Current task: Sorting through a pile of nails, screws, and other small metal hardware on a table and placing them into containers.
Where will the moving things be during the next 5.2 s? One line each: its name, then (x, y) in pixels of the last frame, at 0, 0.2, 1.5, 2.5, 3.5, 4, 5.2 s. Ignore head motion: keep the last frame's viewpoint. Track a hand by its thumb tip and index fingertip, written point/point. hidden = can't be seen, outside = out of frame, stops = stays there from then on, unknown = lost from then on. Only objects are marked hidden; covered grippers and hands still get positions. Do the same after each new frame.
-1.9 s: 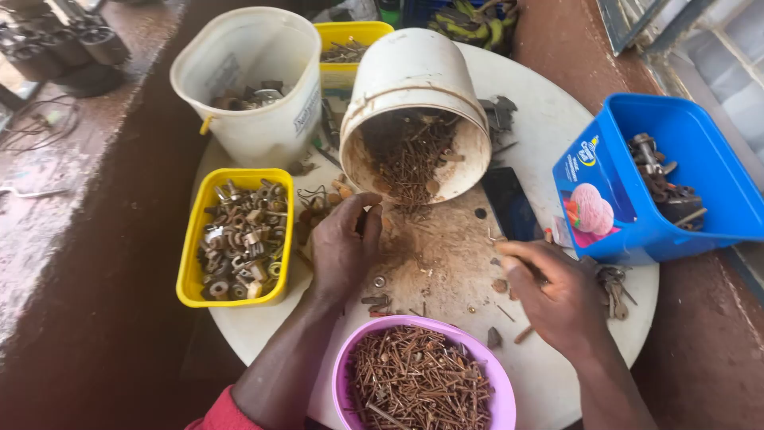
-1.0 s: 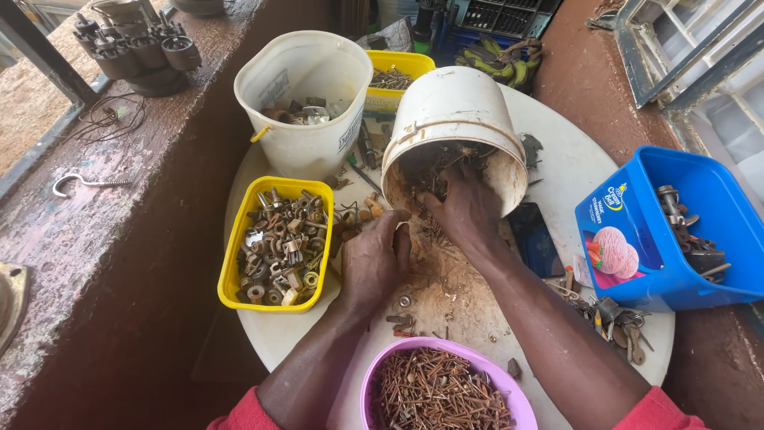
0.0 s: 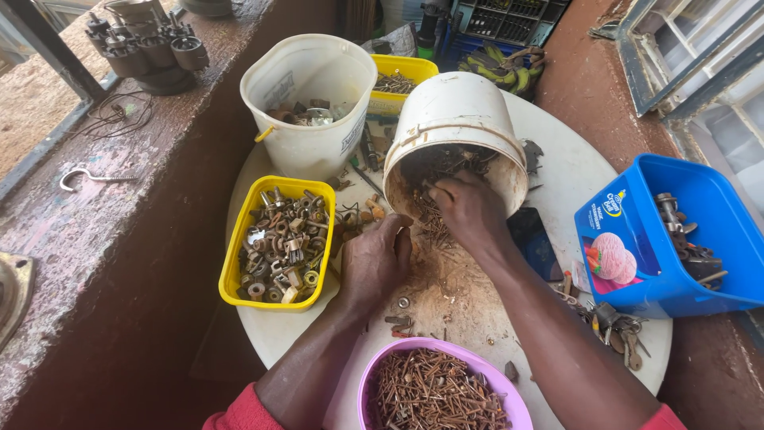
left hand: (408, 230)/(409, 223) (407, 232)/(409, 225) (410, 236)/(411, 232) (401, 232)/(403, 218) (403, 230)/(405, 223) (400, 223)/(390, 212) (402, 222)/(398, 220)
right hand: (434, 195)/(435, 190) (434, 201)/(437, 208) (428, 190)/(419, 185) (490, 207)/(467, 198) (467, 196)/(454, 187) (468, 218)/(468, 214) (410, 222)/(429, 187)

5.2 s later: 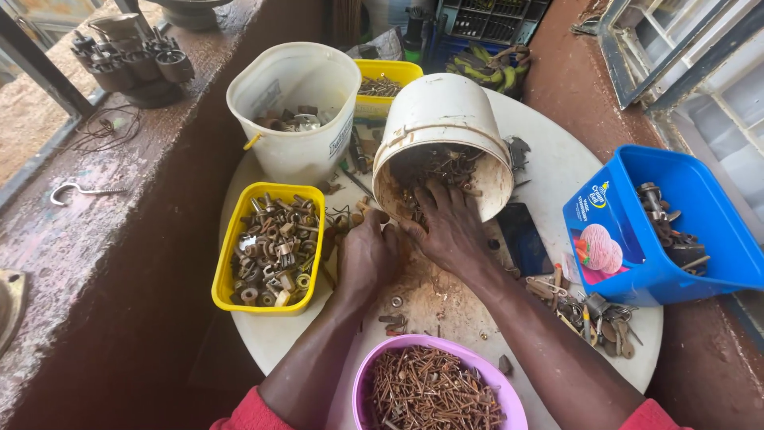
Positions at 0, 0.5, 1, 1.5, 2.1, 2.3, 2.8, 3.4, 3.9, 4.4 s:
heap of rusty nails and scrap: (425, 191) (422, 199) (423, 203) (423, 229) (423, 238) (424, 251) (428, 261) stops
left hand: (392, 225)/(388, 223) (394, 227)/(390, 222) (393, 228)/(394, 223) (391, 227)/(394, 224) (394, 225)/(395, 225) (402, 232)/(401, 232) (410, 261)/(403, 250) (376, 282)/(373, 271) (387, 259)/(386, 259) (389, 245)/(384, 247)
right hand: (399, 224)/(417, 189) (429, 230)/(429, 190) (422, 217)/(422, 190) (464, 225)/(439, 210) (443, 239)/(423, 220) (444, 258)/(427, 241) (452, 280)/(440, 262) (442, 264)/(434, 259) (439, 264)/(437, 254) (457, 270)/(439, 253)

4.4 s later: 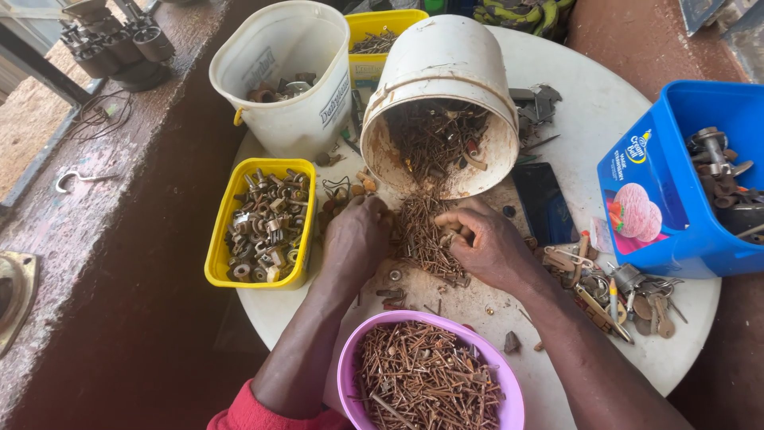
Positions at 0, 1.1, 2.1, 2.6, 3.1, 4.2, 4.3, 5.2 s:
left hand: (388, 216)/(384, 218) (394, 222)/(395, 218) (395, 222)/(396, 225) (394, 226)/(397, 227) (396, 223)/(398, 223) (399, 231)/(398, 234) (400, 230)/(398, 232) (392, 226)/(396, 225)
right hand: (459, 242)/(438, 224) (455, 221)/(450, 198) (396, 260)/(400, 251) (292, 241)/(289, 212) (442, 169)/(425, 162) (341, 209)/(336, 212) (425, 174)/(406, 170) (453, 215)/(413, 194)

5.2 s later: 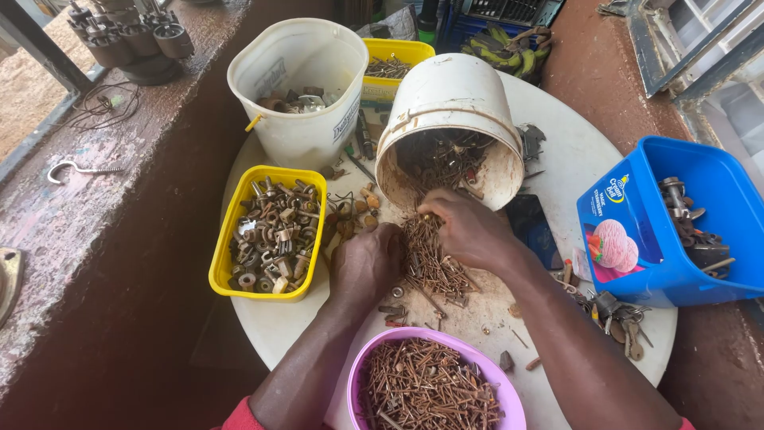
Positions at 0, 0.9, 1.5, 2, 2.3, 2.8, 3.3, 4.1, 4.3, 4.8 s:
flat rusty metal plate: hidden (442, 149) (432, 200) (529, 199) (693, 184) hidden hidden hidden hidden hidden
right hand: (459, 234)/(420, 212) (440, 152)/(453, 136) (464, 214)/(448, 197) (562, 223)/(552, 193) (739, 198)/(748, 186) (467, 205)/(450, 181) (439, 226)/(423, 219) (481, 255)/(469, 240) (519, 248)/(518, 232) (379, 263)/(384, 240)

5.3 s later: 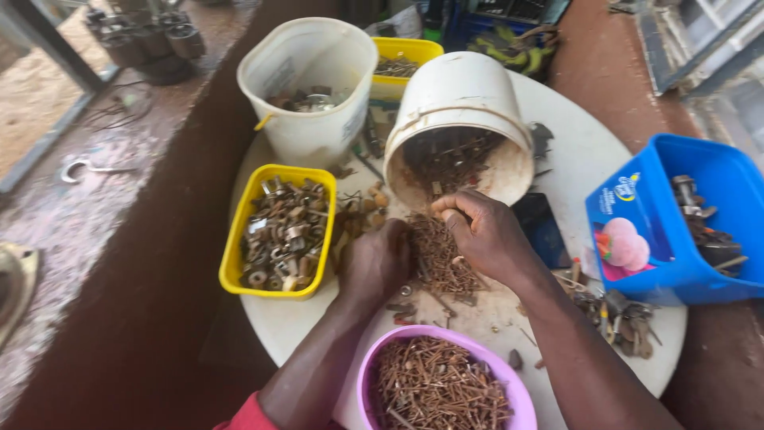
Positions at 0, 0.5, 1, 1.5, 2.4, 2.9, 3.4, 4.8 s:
left hand: (409, 239)/(403, 239) (405, 244)/(411, 236) (407, 243)/(410, 235) (405, 242)/(410, 237) (412, 237)/(414, 233) (429, 248)/(423, 242) (425, 245)/(421, 238) (416, 244)/(434, 220)
right hand: (448, 206)/(433, 205) (456, 196)/(447, 175) (436, 186)/(437, 170) (442, 199)/(431, 186) (453, 238)/(449, 215) (438, 244)/(433, 237) (434, 235)/(436, 224) (451, 230)/(449, 224)

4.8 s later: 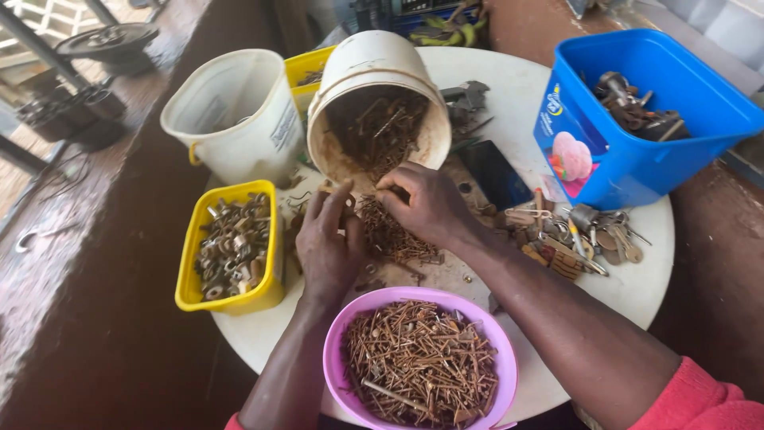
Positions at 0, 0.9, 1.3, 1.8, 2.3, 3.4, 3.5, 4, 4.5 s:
dirty round white plastic bucket: (378, 111) (376, 106) (375, 108) (374, 106) (377, 105) (372, 113) (369, 112) (369, 114) (363, 115)
heap of rusty nails and scrap: (393, 233) (392, 215) (396, 209) (395, 209) (399, 209) (390, 203) (389, 203) (379, 222) (388, 235)
left hand: (347, 215)/(354, 185) (346, 186)/(343, 171) (346, 187)/(345, 175) (345, 188)/(344, 178) (348, 191)/(345, 178) (344, 191)/(345, 181) (346, 191)/(344, 179) (345, 192)/(344, 179) (350, 196)/(352, 179)
right hand: (379, 192)/(376, 187) (361, 136)/(351, 108) (387, 164)/(367, 151) (365, 136)/(380, 101) (379, 145)/(387, 103) (396, 159)/(371, 127) (392, 157)/(366, 128) (393, 212)/(358, 190) (391, 213)/(381, 186)

